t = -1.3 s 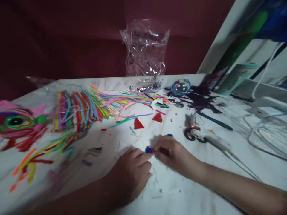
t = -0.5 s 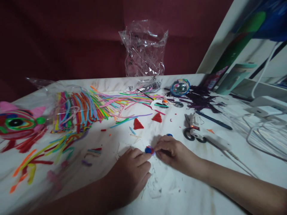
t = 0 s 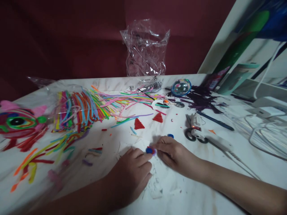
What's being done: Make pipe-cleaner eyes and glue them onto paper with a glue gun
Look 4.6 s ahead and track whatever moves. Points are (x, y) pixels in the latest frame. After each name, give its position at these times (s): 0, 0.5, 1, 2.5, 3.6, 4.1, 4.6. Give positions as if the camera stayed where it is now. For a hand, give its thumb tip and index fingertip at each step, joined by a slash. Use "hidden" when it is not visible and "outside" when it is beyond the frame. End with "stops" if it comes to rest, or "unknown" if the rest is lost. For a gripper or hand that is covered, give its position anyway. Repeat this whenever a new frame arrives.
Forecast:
left hand: (150, 171)/(150, 174) (150, 172)/(150, 174) (149, 171)/(151, 174) (151, 171)/(150, 173) (144, 159)/(147, 163) (145, 162)/(146, 166) (145, 162)/(147, 166)
right hand: (158, 151)/(148, 150) (160, 148)/(149, 149) (159, 146)/(151, 148) (151, 147)/(154, 146) (154, 151)/(154, 149) (159, 157)/(152, 154) (162, 151)/(154, 154)

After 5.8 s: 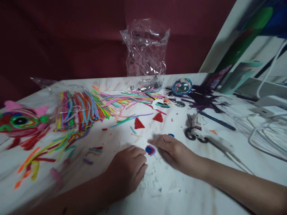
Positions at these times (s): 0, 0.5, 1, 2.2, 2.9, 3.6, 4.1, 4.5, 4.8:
short light blue pipe cleaner piece: (133, 130) (133, 130) (133, 130) (135, 119) (173, 142) (167, 150) (159, 146) (164, 151) (164, 152)
left hand: (146, 163)/(147, 168) (143, 159)/(145, 165) (137, 155)/(139, 154) (133, 128)/(133, 131) (170, 148)/(164, 154) (165, 154)/(160, 162) (149, 150)/(149, 159) (156, 158)/(157, 162) (163, 164)/(162, 174)
right hand: (160, 148)/(146, 144) (160, 143)/(160, 147) (160, 144)/(155, 145) (165, 141)/(164, 148) (170, 145)/(168, 151) (166, 147)/(167, 154) (163, 153)/(159, 159) (161, 152)/(164, 159) (162, 153)/(167, 160)

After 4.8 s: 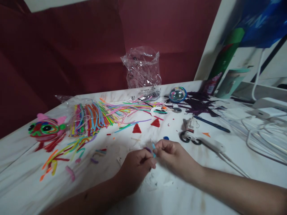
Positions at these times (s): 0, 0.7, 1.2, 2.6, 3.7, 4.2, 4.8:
short light blue pipe cleaner piece: (154, 150) (150, 145) (151, 147) (153, 150) (153, 154) (151, 152) (151, 152)
left hand: (154, 160)/(154, 169) (149, 150)/(147, 156) (148, 154)/(146, 161) (147, 157)/(147, 163) (141, 157)/(142, 163) (142, 158)/(147, 158) (145, 160)/(151, 160)
right hand: (152, 151)/(157, 156) (151, 150)/(152, 154) (152, 148)/(152, 149) (152, 147)/(156, 155) (158, 153)/(153, 154) (157, 152)/(151, 151) (153, 151)/(151, 156)

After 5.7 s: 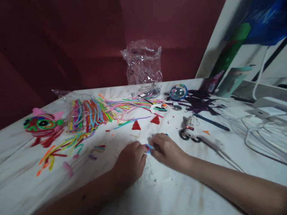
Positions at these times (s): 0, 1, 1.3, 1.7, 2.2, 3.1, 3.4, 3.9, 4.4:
left hand: (143, 153)/(146, 156) (145, 151)/(145, 158) (146, 150)/(147, 153) (147, 149)/(147, 156) (143, 145)/(143, 152) (152, 173)/(152, 174) (153, 175)/(153, 174) (153, 175)/(153, 176) (152, 174)/(151, 178)
right hand: (153, 149)/(151, 149) (149, 146)/(151, 150) (149, 149)/(154, 156) (148, 148)/(155, 155) (157, 146)/(159, 153) (154, 148)/(150, 148) (154, 148)/(150, 148) (155, 148)/(150, 148) (162, 132)/(157, 132)

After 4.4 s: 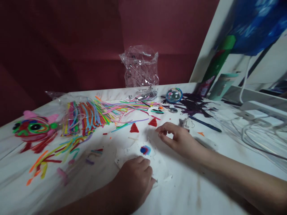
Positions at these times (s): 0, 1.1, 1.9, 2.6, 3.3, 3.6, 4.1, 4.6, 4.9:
white hot glue gun: (186, 125) (186, 125) (193, 131) (183, 137) (170, 145) stops
left hand: (152, 177)/(151, 181) (152, 175)/(150, 179) (151, 172)/(151, 178) (154, 176)/(152, 179) (156, 182)/(151, 178) stops
right hand: (161, 134)/(156, 134) (155, 150)/(150, 155) (193, 137)/(191, 132) unknown

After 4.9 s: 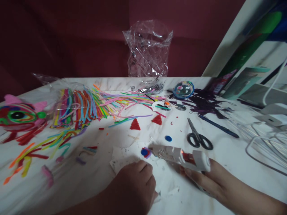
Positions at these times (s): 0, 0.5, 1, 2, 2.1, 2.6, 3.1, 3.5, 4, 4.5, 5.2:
white hot glue gun: (182, 156) (182, 157) (181, 157) (184, 157) (186, 155) (193, 157) (190, 162) stops
right hand: (182, 169)/(173, 165) (183, 169)/(178, 171) (183, 169)/(173, 164) (185, 169)/(179, 169) (188, 167)/(184, 173) (196, 169)/(195, 179) (192, 177)/(180, 170) (191, 176)/(176, 164) (191, 177)/(175, 161) (192, 177)/(176, 163) (190, 174)/(178, 166)

